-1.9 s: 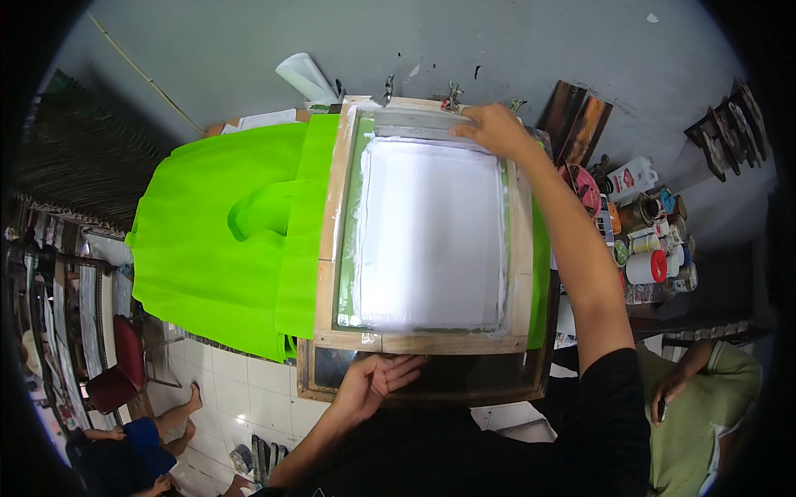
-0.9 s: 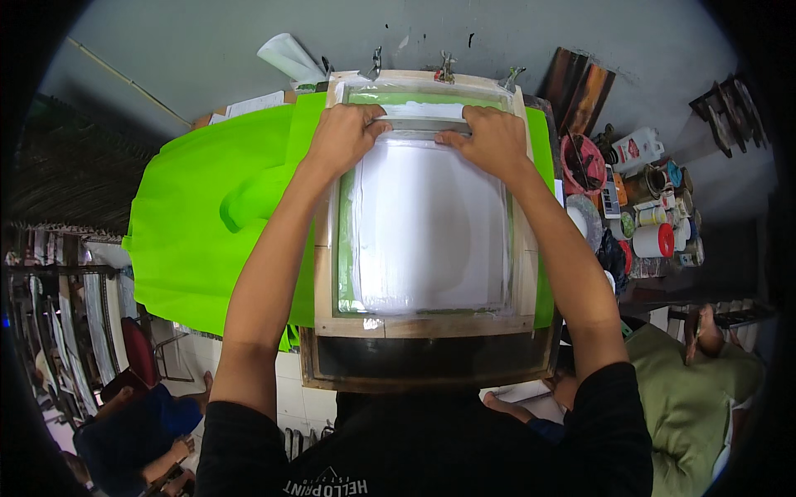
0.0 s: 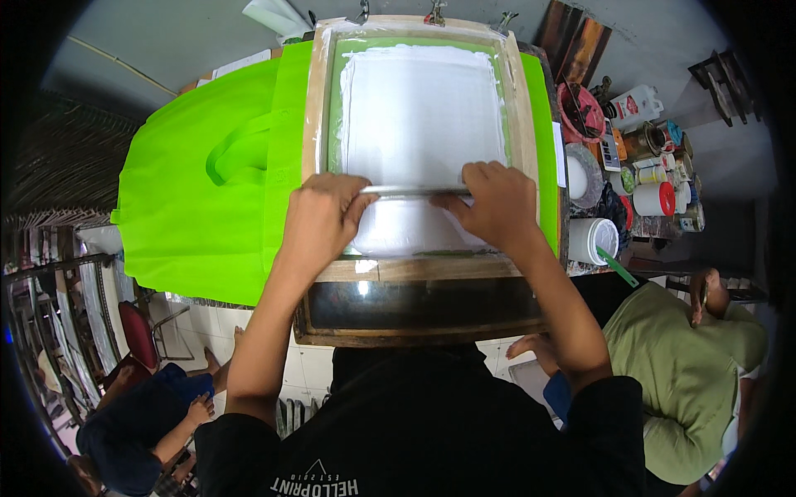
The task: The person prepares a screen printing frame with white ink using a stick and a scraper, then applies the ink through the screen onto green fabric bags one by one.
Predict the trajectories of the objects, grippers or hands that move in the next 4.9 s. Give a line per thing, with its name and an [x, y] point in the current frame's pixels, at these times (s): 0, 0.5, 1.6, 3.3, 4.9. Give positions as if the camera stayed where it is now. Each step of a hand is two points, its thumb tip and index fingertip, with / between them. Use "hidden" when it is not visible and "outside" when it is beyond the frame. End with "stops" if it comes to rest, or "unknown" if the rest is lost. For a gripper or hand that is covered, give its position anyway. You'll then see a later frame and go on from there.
metal squeegee: [414, 191] [415, 247] hidden hidden hidden
wooden screen printing frame: [419, 147] [419, 147] outside outside hidden
green fabric bag: [289, 155] [289, 155] [411, 155] [72, 362] hidden
green fabric bag: [197, 184] [197, 184] [197, 184] [201, 200] [423, 158]
left hand: [371, 198]/[363, 186] [370, 275]/[357, 235] [264, 201]/[257, 209] [240, 237]/[245, 239] [528, 120]/[488, 57]
right hand: [438, 202]/[473, 190] [460, 254]/[470, 243] unknown

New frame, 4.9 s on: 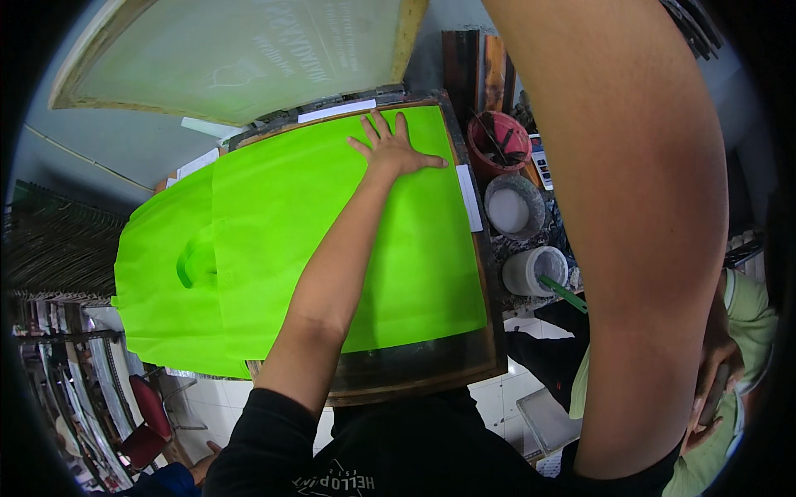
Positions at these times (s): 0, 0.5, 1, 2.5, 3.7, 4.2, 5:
metal squeegee: hidden hidden hidden [309, 168] [309, 153] [314, 225] [334, 322]
green fabric bag: [354, 230] [352, 230] [348, 230] [174, 288] stops

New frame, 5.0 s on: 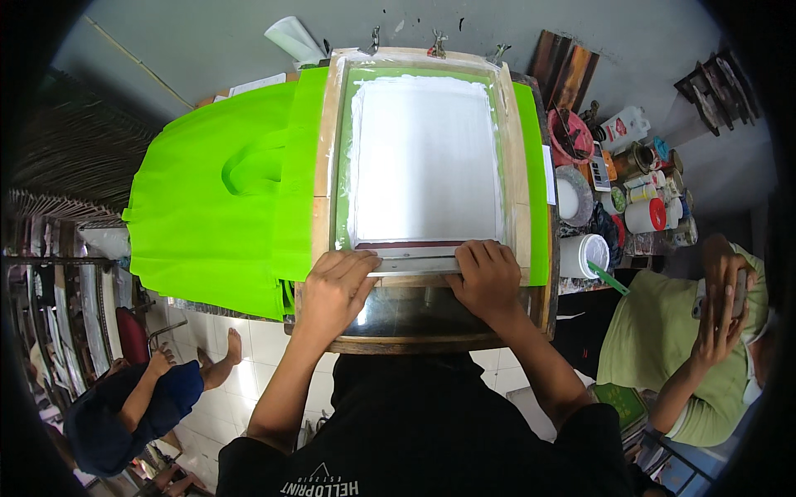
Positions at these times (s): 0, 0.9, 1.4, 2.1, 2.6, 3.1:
wooden screen printing frame: [423, 162] [423, 162] [407, 10] outside outside outside
green fabric bag: [296, 180] [296, 180] [416, 170] [391, 173] [213, 214] [149, 251]
green fabric bag: [205, 201] [205, 201] [205, 201] [205, 201] [225, 194] [242, 187]
left hand: [370, 275]/[375, 260] [360, 286]/[310, 237] [286, 171]/[254, 157] [266, 164]/[262, 173] [124, 204]/[111, 198] [282, 235]/[272, 210]
right hand: [454, 266]/[464, 258] [468, 268]/[472, 255] outside unknown

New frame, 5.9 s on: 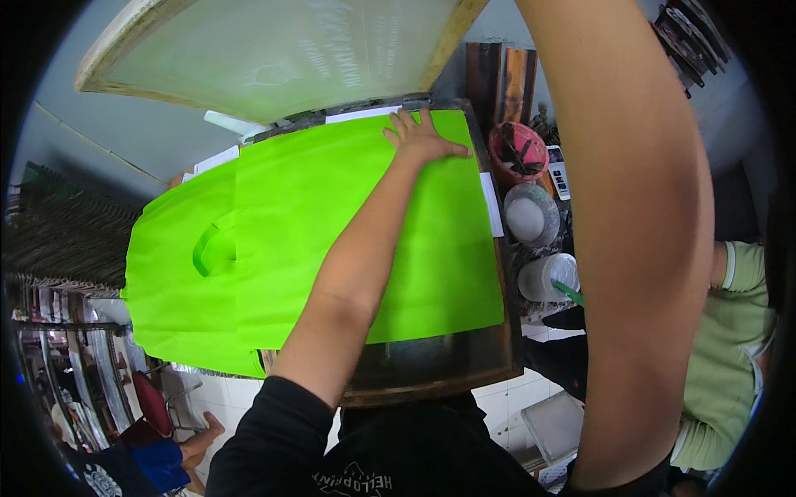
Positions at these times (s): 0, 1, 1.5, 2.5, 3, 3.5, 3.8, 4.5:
metal squeegee: hidden [350, 318] [336, 214] [339, 126] [342, 165] [350, 260] [358, 311] [344, 316]
wooden screen printing frame: hidden [363, 220] [364, 223] [355, 225] [355, 225] [355, 225] [355, 225] [334, 225]
green fabric bag: [367, 230] [215, 271] stops
left hand: [468, 153]/[420, 105] [351, 345]/[357, 356] [352, 350]/[358, 354] [308, 136]/[303, 122] [312, 179]/[301, 167] [315, 271]/[306, 263] [318, 326]/[314, 314] [288, 347]/[184, 319]

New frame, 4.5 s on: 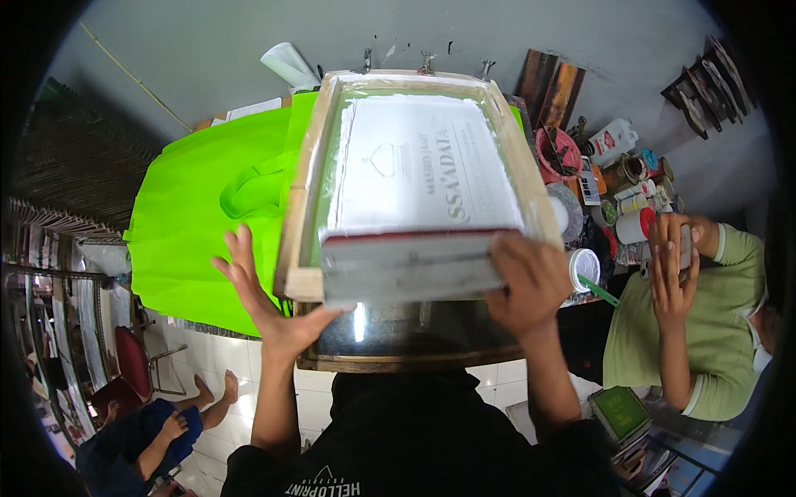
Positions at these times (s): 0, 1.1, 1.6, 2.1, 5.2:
metal squeegee: [420, 266] hidden hidden hidden [436, 200]
wooden screen printing frame: [417, 176] [429, 16] [436, 16] [442, 15] [420, 180]
green fabric bag: [292, 155] [385, 198] [203, 231] [128, 349] hidden
green fabric bag: [199, 224] [199, 224] [211, 219] [221, 214] [311, 166]
left hand: [347, 297]/[236, 247] [256, 189]/[251, 188] [97, 230]/[89, 223] [285, 252]/[268, 234] [373, 294]/[382, 292]
right hand: [487, 271]/[498, 251] outside unknown

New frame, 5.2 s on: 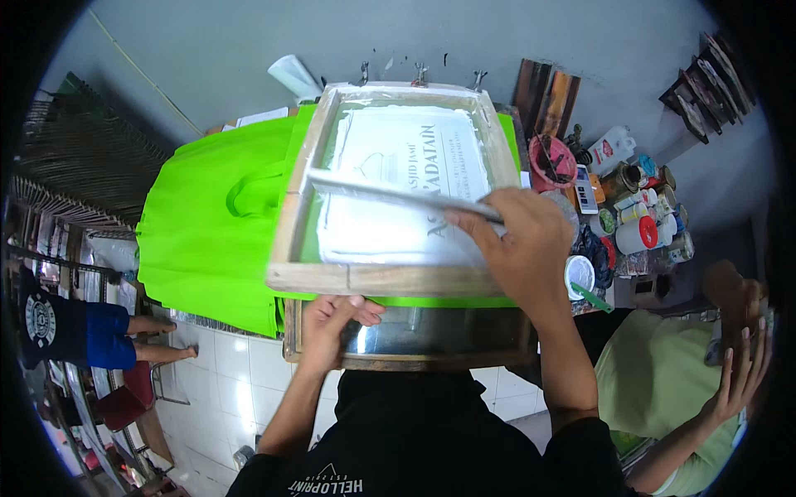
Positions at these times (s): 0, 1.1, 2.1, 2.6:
metal squeegee: [404, 199] [393, 251] [402, 110] [396, 127]
left hand: [354, 290]/[363, 290] [374, 315]/[377, 319] [365, 194]/[366, 177] [373, 131]/[366, 122]
right hand: [452, 209]/[494, 212] [427, 261]/[441, 255] [417, 119]/[438, 107] [412, 138]/[439, 129]

